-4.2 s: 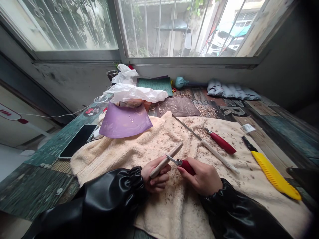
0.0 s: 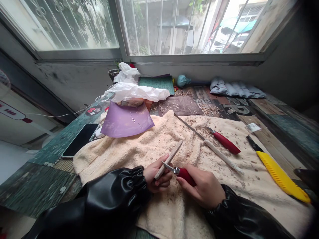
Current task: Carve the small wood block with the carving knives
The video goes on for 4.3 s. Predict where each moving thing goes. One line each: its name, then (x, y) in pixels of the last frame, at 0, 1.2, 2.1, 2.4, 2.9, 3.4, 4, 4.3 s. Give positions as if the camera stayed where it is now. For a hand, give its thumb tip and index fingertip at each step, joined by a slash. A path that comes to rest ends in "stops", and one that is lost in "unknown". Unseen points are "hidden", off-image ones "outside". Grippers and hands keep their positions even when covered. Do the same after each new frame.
red-handled carving knife: (184, 175) (187, 168) (186, 172) (184, 175) (185, 174) (186, 173) stops
right hand: (180, 178)/(186, 179) (182, 172)/(185, 172) (181, 176)/(186, 177) (179, 179)/(185, 181) (179, 178)/(186, 179) (180, 177)/(189, 179) (181, 176)/(188, 175) (182, 175)/(187, 173)

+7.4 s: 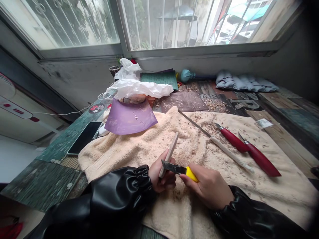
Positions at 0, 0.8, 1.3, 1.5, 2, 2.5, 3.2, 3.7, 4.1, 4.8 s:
yellow utility knife: (189, 173) (191, 173) (197, 165) (193, 172) (195, 170) (194, 176) (194, 174) (203, 166) (203, 164) (206, 163)
left hand: (168, 150)/(166, 170) (176, 159)/(166, 172) (173, 154)/(168, 174) (175, 156)/(167, 174) (172, 154)/(168, 175) (170, 151)/(167, 172) stops
right hand: (181, 177)/(193, 180) (182, 176)/(193, 178) (187, 169)/(198, 173) (185, 174)/(195, 178) (186, 173)/(197, 177) (185, 180)/(198, 183) (185, 178)/(198, 182) (192, 168)/(205, 172) (191, 166)/(206, 170) (193, 164)/(207, 167)

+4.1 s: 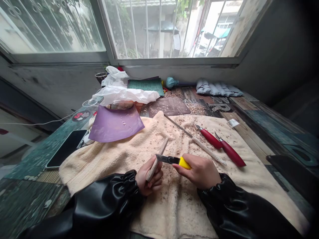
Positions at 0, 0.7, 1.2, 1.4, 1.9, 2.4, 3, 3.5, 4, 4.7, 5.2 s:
small wood block: (158, 159) (157, 159) (160, 168) (157, 160) (157, 160) (155, 159) (157, 160) (152, 155) (151, 156) (153, 160) (157, 162)
red-handled carving knife: (210, 137) (210, 137) (210, 137) (210, 137) (210, 137) (210, 137) (211, 137) (174, 161) (165, 173) (164, 179) (165, 177)
yellow utility knife: (183, 163) (184, 160) (211, 140) (210, 139) (256, 142) (241, 140) (258, 154) stops
left hand: (157, 156)/(156, 173) (157, 154)/(155, 172) (159, 160)/(154, 180) (157, 156)/(154, 176) (157, 156)/(154, 173) (156, 155)/(154, 171) (156, 155)/(157, 171) (149, 150)/(155, 164) (147, 150)/(153, 167) (149, 153)/(158, 169) (153, 154)/(160, 172)
right hand: (174, 166)/(188, 168) (176, 163)/(188, 165) (198, 141)/(208, 147) (202, 139)/(210, 144) (248, 139)/(256, 143) (232, 140)/(238, 142) (209, 139)/(215, 137) (178, 161)/(175, 154) (167, 183)/(163, 164) (168, 191)/(165, 169) (168, 189)/(167, 167)

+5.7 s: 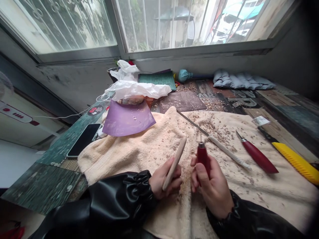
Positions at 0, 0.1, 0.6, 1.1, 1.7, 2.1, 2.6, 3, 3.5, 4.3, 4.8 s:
small wood block: (174, 163) (178, 165) (180, 164) (182, 154) (175, 143) (173, 152) (171, 153) (171, 154) (173, 155) stops
red-handled carving knife: (211, 160) (219, 155) (206, 154) (205, 150) (225, 142) (225, 153) (211, 160) (204, 161) (205, 161) (201, 153) (196, 151)
left hand: (174, 157)/(175, 179) (177, 159)/(173, 178) (178, 159)/(170, 175) (180, 154)/(176, 146) (174, 134)/(179, 126) (181, 137)/(181, 139) (183, 138)/(183, 141) (183, 134)/(189, 138) stops

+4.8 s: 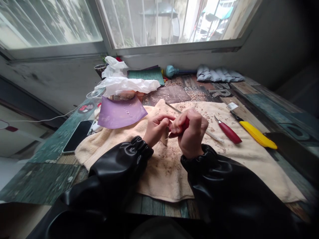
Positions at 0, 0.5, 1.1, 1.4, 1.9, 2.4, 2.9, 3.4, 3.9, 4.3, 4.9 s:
small wood block: (164, 135) (164, 135) (165, 135) (164, 135) (165, 135) (165, 135) (164, 136) (164, 136) (164, 134) (159, 129) (164, 135)
red-handled carving knife: (180, 128) (177, 128) (176, 127) (176, 127) (176, 129) (175, 129) (176, 131) (174, 132) (192, 130) (198, 130) (190, 133)
left hand: (169, 119)/(176, 120) (168, 119)/(174, 119) (168, 118)/(174, 119) (167, 119)/(174, 119) (167, 119)/(175, 119) (166, 119)/(174, 120) (166, 120)/(174, 121) (165, 120)/(173, 122) (165, 118)/(169, 127) (158, 110)/(161, 122) (167, 117)/(168, 128)
right hand: (190, 110)/(181, 126) (185, 108)/(178, 126) (185, 107)/(177, 126) (184, 107)/(177, 125) (183, 111)/(177, 127) (182, 113)/(175, 128) (183, 116)/(176, 129) (181, 117)/(173, 132) (204, 117)/(194, 129) (212, 116)/(203, 127) (203, 119)/(194, 131)

